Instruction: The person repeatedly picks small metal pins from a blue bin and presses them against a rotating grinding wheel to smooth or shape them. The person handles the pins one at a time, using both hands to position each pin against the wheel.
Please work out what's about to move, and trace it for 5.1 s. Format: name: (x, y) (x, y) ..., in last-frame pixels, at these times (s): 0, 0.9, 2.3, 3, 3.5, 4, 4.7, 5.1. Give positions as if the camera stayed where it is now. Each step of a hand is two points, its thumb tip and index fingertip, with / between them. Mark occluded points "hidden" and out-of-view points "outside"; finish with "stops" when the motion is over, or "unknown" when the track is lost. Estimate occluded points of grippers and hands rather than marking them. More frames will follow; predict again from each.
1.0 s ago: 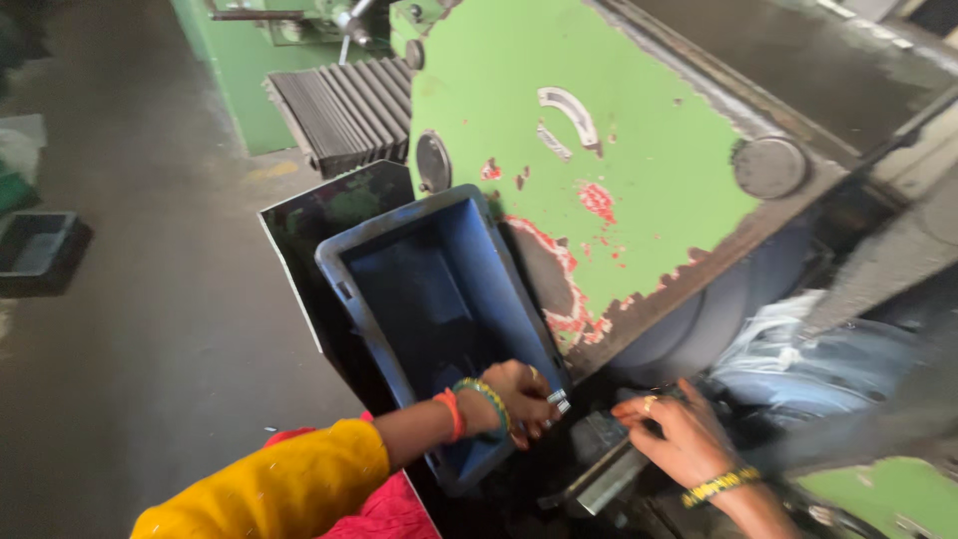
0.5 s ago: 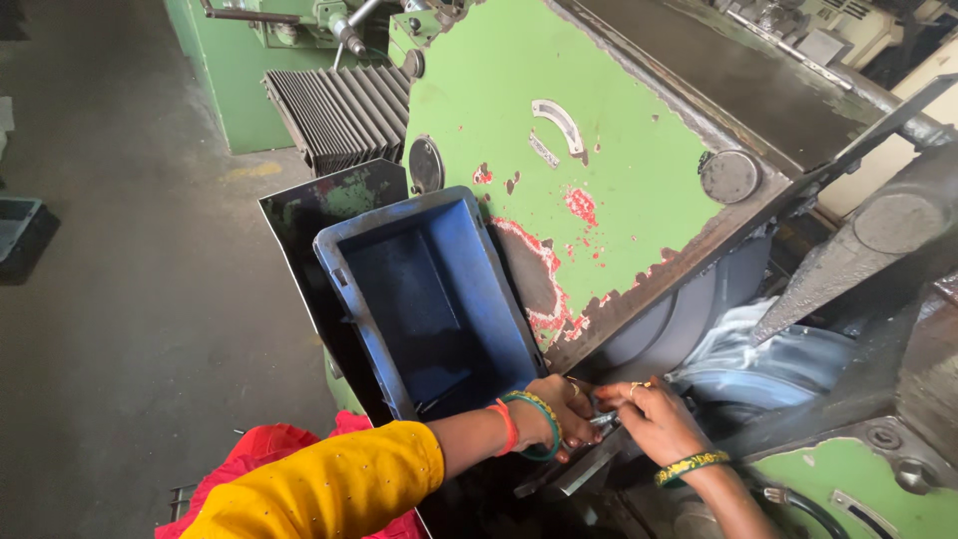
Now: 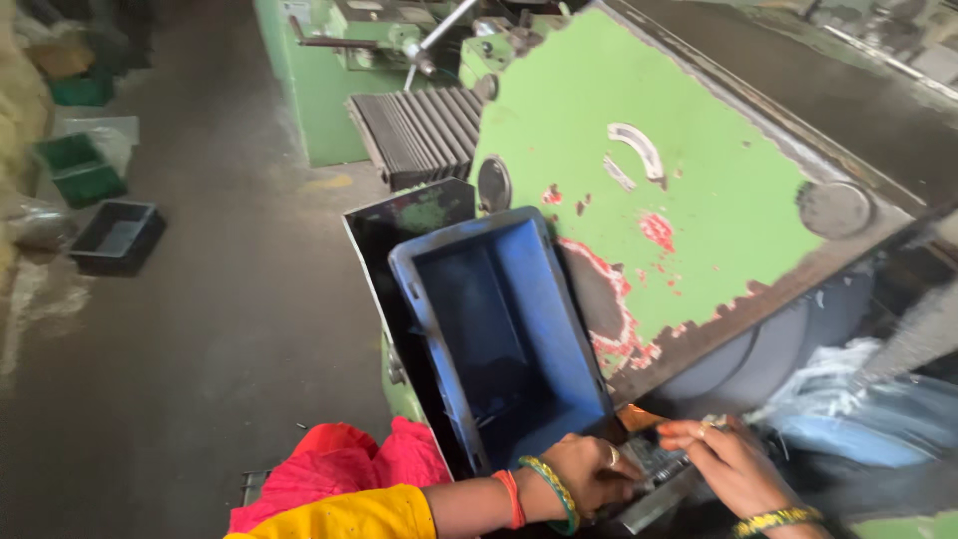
small metal pin: hidden hidden hidden hidden (614, 471) (646, 472) hidden hidden
left hand: (631, 494)/(642, 481) (476, 428)/(475, 424) (594, 455)/(590, 447) (448, 433)/(446, 424) (604, 443)/(609, 455) (625, 476)/(632, 467) (459, 433)/(462, 426) (449, 441)/(448, 433)
right hand: (689, 437)/(669, 432) (626, 473)/(625, 460) (623, 470)/(624, 455) (622, 468)/(619, 455) (632, 460)/(629, 449) (658, 454)/(645, 446) (629, 464)/(621, 456) (631, 461)/(625, 451)

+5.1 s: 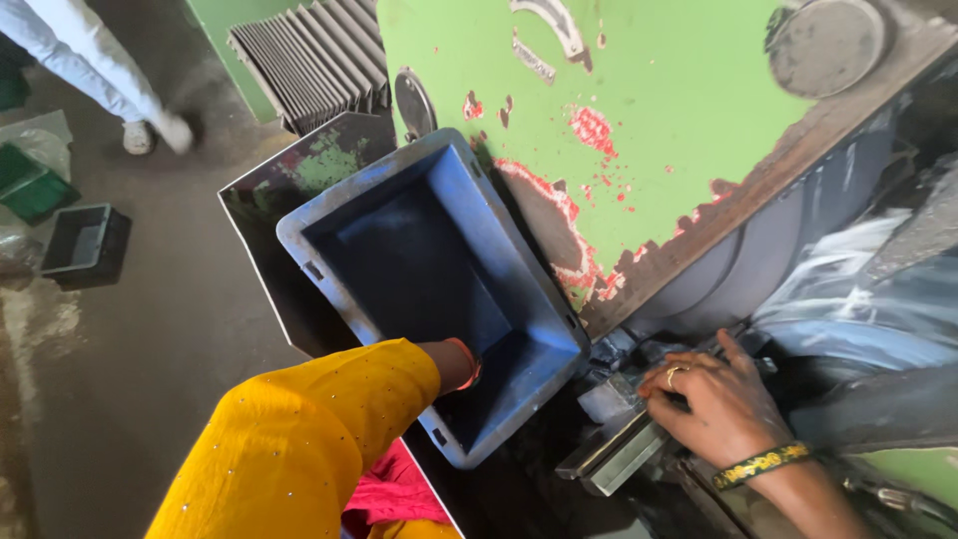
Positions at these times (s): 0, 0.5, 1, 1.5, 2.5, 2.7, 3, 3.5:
small metal pin: hidden (584, 390) (655, 401) hidden hidden hidden hidden hidden
left hand: (458, 399)/(456, 390) (565, 399)/(557, 391) (628, 407)/(632, 401) (471, 404)/(466, 396) (481, 406)/(478, 391) (513, 387)/(509, 367) (665, 429)/(659, 410) (531, 387)/(534, 377)
right hand: (654, 407)/(647, 392) (677, 401)/(664, 389) (667, 413)/(658, 385) (665, 412)/(651, 383) (692, 403)/(669, 387) (694, 395)/(673, 384) (703, 389)/(686, 382) (688, 413)/(666, 372)

